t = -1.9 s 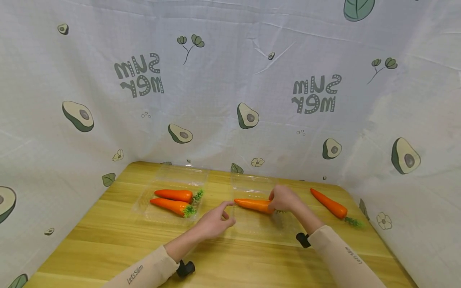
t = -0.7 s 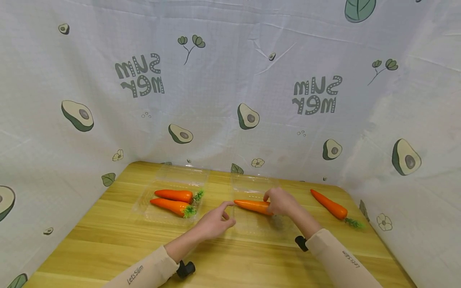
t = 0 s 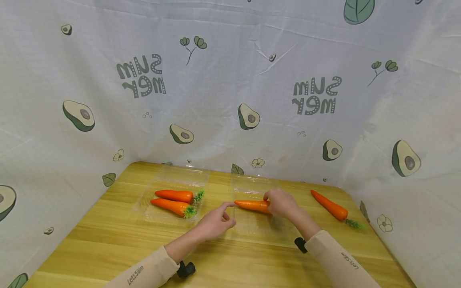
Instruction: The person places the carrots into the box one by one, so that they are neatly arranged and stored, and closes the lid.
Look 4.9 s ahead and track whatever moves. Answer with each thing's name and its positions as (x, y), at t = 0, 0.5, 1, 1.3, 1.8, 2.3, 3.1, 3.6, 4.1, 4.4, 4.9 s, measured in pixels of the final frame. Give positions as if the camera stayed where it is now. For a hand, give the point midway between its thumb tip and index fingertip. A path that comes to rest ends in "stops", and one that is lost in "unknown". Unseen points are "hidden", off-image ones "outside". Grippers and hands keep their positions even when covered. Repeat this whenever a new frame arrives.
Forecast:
right hand: (276, 207) (276, 208) (275, 208) (275, 206) (281, 201) (288, 197) (301, 194) (311, 192) (322, 191) (325, 191) (332, 194)

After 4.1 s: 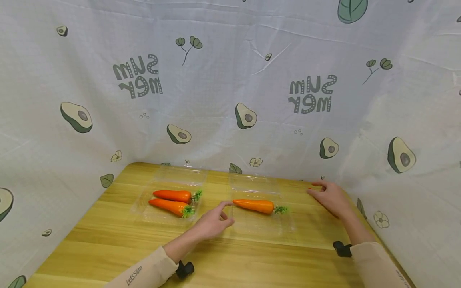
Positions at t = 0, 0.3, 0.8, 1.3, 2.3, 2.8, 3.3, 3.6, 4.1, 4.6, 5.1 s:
right hand: (318, 188) (322, 188) (328, 191) (334, 193) (344, 198) (345, 201) (346, 205) (348, 207) (351, 211) stops

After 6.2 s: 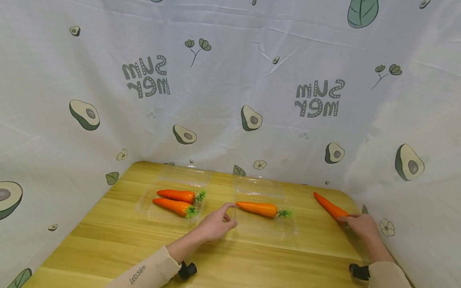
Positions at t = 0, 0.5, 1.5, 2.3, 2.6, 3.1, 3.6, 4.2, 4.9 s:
orange toy carrot: (335, 210) (334, 209) (327, 201) (320, 195) (317, 193) (312, 192) (307, 192) (295, 195) (281, 204)
right hand: (355, 220) (355, 218) (348, 209) (340, 202) (338, 200) (334, 199) (328, 199) (316, 201) (301, 208)

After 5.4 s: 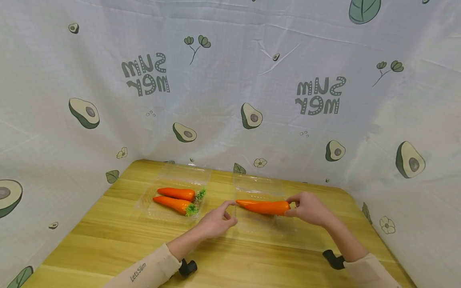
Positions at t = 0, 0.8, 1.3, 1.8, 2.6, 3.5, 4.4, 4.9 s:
orange toy carrot: (272, 208) (263, 215) (263, 219) (262, 220) (261, 221) (250, 219) stops
left hand: (246, 213) (246, 213) (246, 213) (247, 213) (246, 212) (224, 191) (184, 173) (172, 167)
right hand: (293, 211) (284, 218) (287, 225) (286, 228) (278, 221) (255, 197) (232, 185) (224, 181)

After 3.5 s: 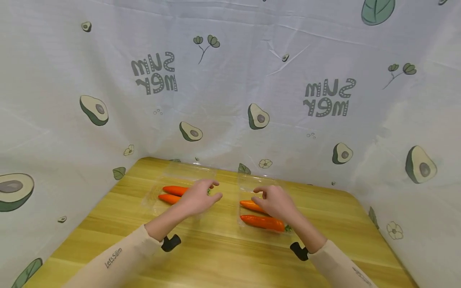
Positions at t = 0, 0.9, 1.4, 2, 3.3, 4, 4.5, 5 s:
left hand: (230, 191) (190, 172) (179, 165) (169, 167) (171, 172) (171, 172) (171, 170) (169, 164)
right hand: (260, 198) (237, 185) (229, 181) (223, 179) (223, 177) (221, 180) (222, 178) (221, 174)

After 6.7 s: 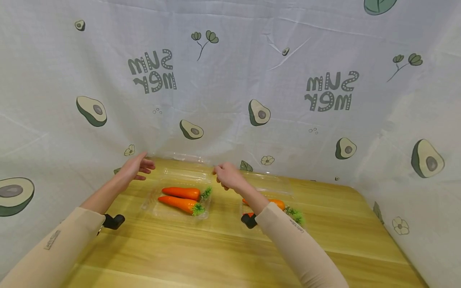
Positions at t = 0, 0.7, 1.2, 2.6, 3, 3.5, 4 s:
left hand: (157, 159) (154, 167) (155, 176) (151, 204) (151, 209) stops
right hand: (221, 173) (217, 180) (217, 188) (214, 200) (216, 203) (211, 218) (209, 219)

